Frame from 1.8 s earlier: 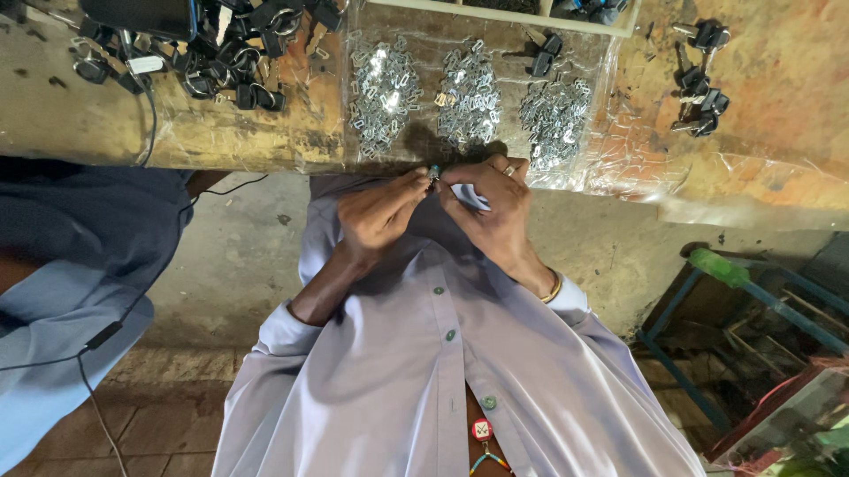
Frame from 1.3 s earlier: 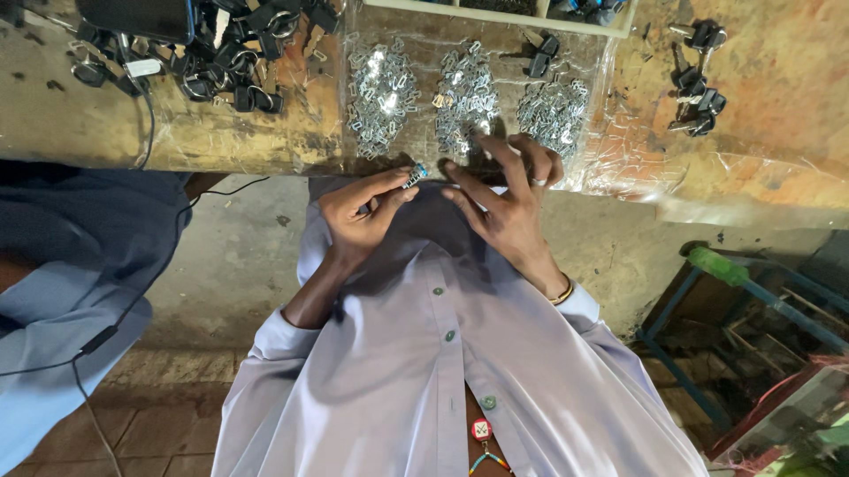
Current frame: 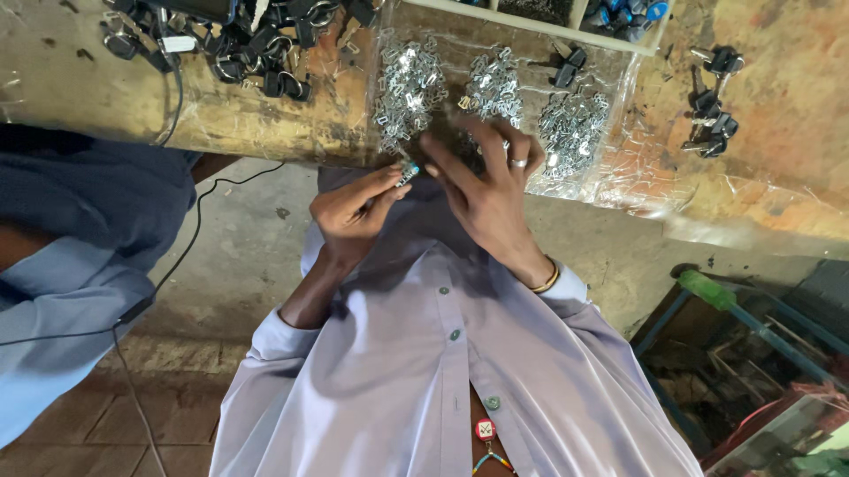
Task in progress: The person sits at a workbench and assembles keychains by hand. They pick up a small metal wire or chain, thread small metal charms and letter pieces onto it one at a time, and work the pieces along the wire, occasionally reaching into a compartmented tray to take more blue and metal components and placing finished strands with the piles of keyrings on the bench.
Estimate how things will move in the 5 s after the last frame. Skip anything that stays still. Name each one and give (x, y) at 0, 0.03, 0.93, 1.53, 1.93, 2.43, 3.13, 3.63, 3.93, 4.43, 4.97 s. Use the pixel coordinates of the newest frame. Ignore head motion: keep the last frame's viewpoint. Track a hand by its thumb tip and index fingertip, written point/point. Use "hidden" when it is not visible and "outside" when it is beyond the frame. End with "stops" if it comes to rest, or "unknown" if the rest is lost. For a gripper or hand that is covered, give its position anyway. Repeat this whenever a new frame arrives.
small lock cylinder with blue cap: (407, 174) (407, 174) (422, 197) (466, 203) (475, 216) (463, 207) (460, 206) (468, 211) (461, 211) (461, 203) (462, 204)
left hand: (399, 184)/(396, 170) (397, 184)/(394, 170) (414, 210)/(408, 196) (450, 215)/(452, 201) (460, 225)/(466, 213) (453, 218)/(452, 202) (450, 217)/(449, 201) (455, 223)/(460, 214) (453, 223)/(449, 205) (451, 215)/(453, 199) (448, 217)/(456, 206)
right hand: (434, 172)/(430, 150) (436, 169)/(432, 145) (451, 220)/(450, 213) (474, 217)/(487, 193) (491, 221)/(491, 210) (507, 212)/(537, 184) (488, 230)/(490, 221) (468, 227)/(481, 221) (501, 210)/(523, 191) (477, 230)/(484, 222) (467, 222)/(481, 210)

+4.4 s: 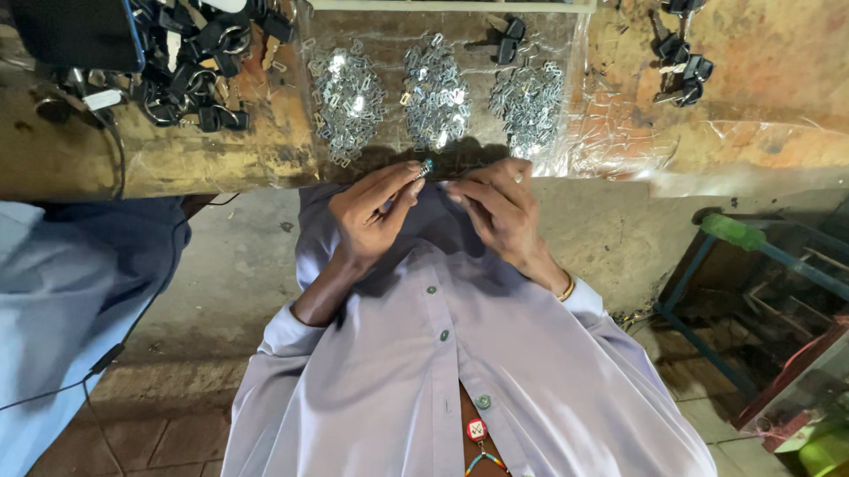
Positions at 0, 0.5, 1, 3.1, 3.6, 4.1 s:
small lock cylinder with blue cap: (424, 168) (425, 169) (428, 187) hidden hidden hidden
left hand: (417, 183)/(413, 165) (414, 186)/(419, 172) (420, 207)/(424, 191) (308, 157)/(300, 137) (310, 149)/(302, 129) (316, 149)/(309, 130)
right hand: (449, 196)/(453, 186) (434, 189)/(445, 172) (433, 214)/(441, 189) unknown

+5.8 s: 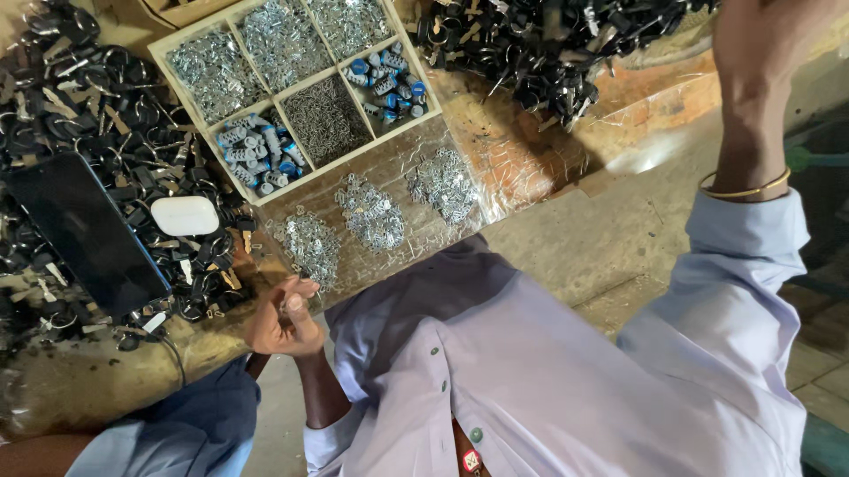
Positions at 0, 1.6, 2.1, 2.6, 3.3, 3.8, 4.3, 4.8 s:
small lock cylinder with blue cap: hidden hidden hidden hidden (370, 89) (294, 157) (284, 137) (284, 129)
black-headed keys on a ring: hidden hidden hidden (491, 79) (422, 144) (409, 145) hidden hidden
left hand: (289, 292)/(292, 276) (291, 290)/(293, 280) (302, 265)/(293, 251) (378, 115)/(366, 95) (376, 85)/(363, 83) (304, 151)/(287, 143) (292, 150)/(274, 128) (288, 144)/(269, 122)

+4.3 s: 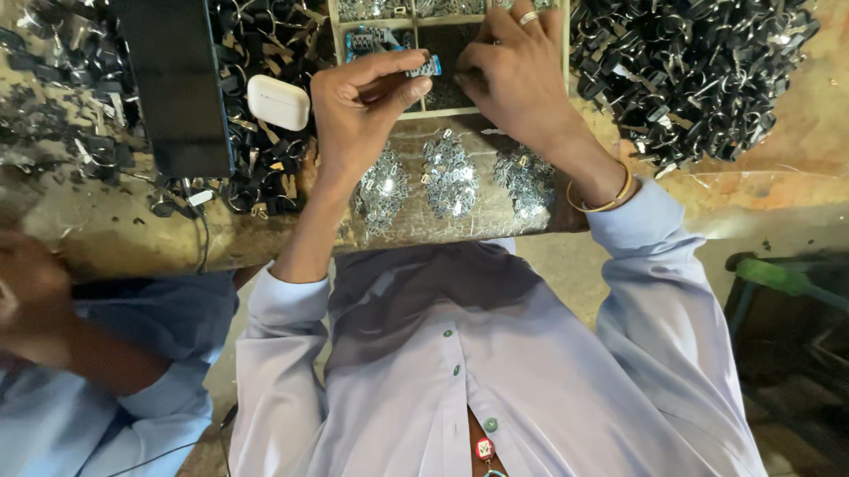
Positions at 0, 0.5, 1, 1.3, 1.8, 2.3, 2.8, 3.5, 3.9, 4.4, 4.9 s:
left hand: (425, 84)/(418, 53) (422, 77)/(416, 46) (429, 83)/(419, 55) (431, 85)/(423, 58) (429, 81)/(422, 56) (430, 84)/(423, 57) (428, 85)/(420, 61) (428, 84)/(423, 61) (428, 82)/(420, 54) (428, 86)/(421, 63) (426, 86)/(418, 71)
right hand: (466, 81)/(469, 72) (465, 54)/(464, 42) (453, 64)/(453, 50) (445, 66)/(446, 55) (464, 63)/(468, 58) (449, 57)/(444, 48) (440, 71)/(436, 56) (460, 50)/(457, 38) (462, 51)/(465, 42) (440, 68)/(437, 56) (444, 69)/(439, 63)

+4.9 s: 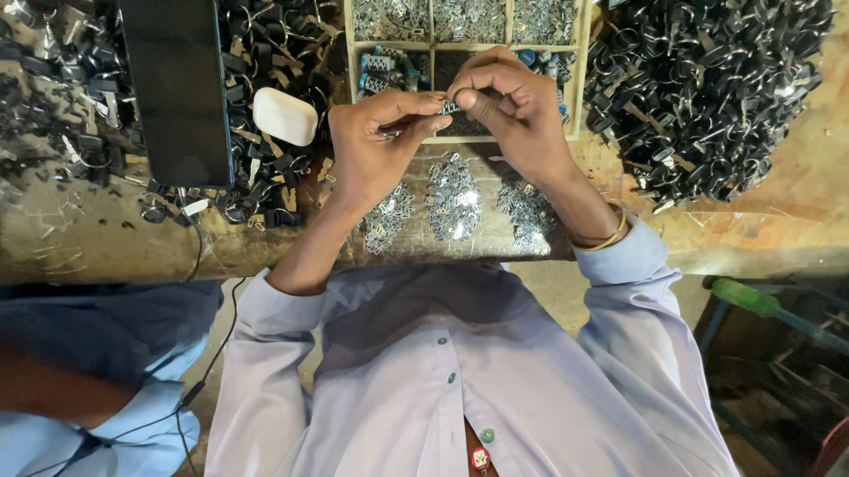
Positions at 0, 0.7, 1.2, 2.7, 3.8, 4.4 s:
small lock cylinder with blue cap: (448, 105) (450, 98) (452, 104) (425, 239) (429, 264) (434, 262)
left hand: (441, 118)/(435, 103) (439, 114)/(436, 101) (441, 115)/(435, 102) (416, 251)/(407, 240) (425, 275)/(418, 264) (425, 274)/(419, 262)
right hand: (461, 102)/(456, 96) (474, 77)/(468, 62) (466, 93)/(465, 89) (486, 269)/(505, 233) (458, 278)/(459, 270) (445, 272)/(453, 262)

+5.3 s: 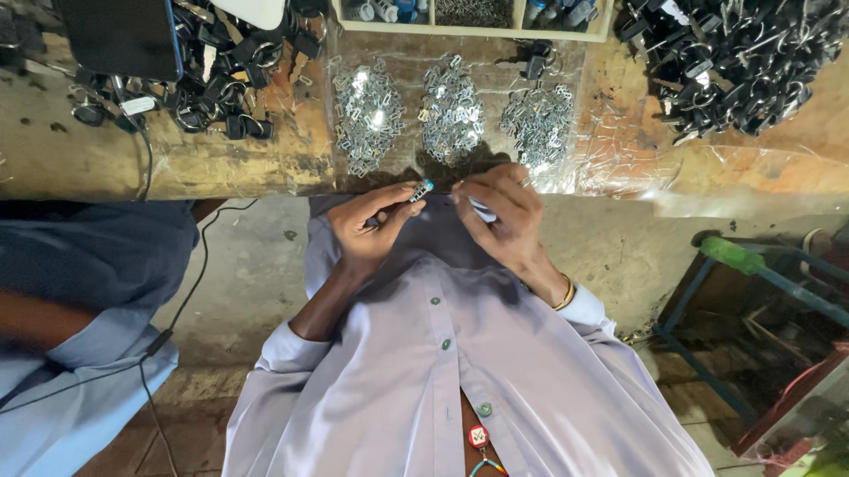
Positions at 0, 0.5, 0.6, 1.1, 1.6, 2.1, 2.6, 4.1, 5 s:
small lock cylinder with blue cap: (421, 191) (430, 188) (431, 189) (428, 191) (421, 188) (427, 184) (411, 188) (389, 189) (422, 185)
left hand: (413, 203)/(407, 190) (421, 201)/(415, 185) (423, 202)/(419, 189) (421, 203)/(414, 190) (416, 201)/(407, 188) (417, 198)/(412, 182) (400, 202)/(395, 189) (385, 204)/(376, 191) (410, 201)/(404, 186)
right hand: (458, 195)/(461, 189) (441, 198)/(450, 184) (443, 200)/(447, 189) (488, 170)/(506, 149) (480, 216)/(482, 208) (441, 191)/(450, 177) (420, 205)/(419, 194) (397, 204)/(400, 188) (431, 199)/(438, 189)

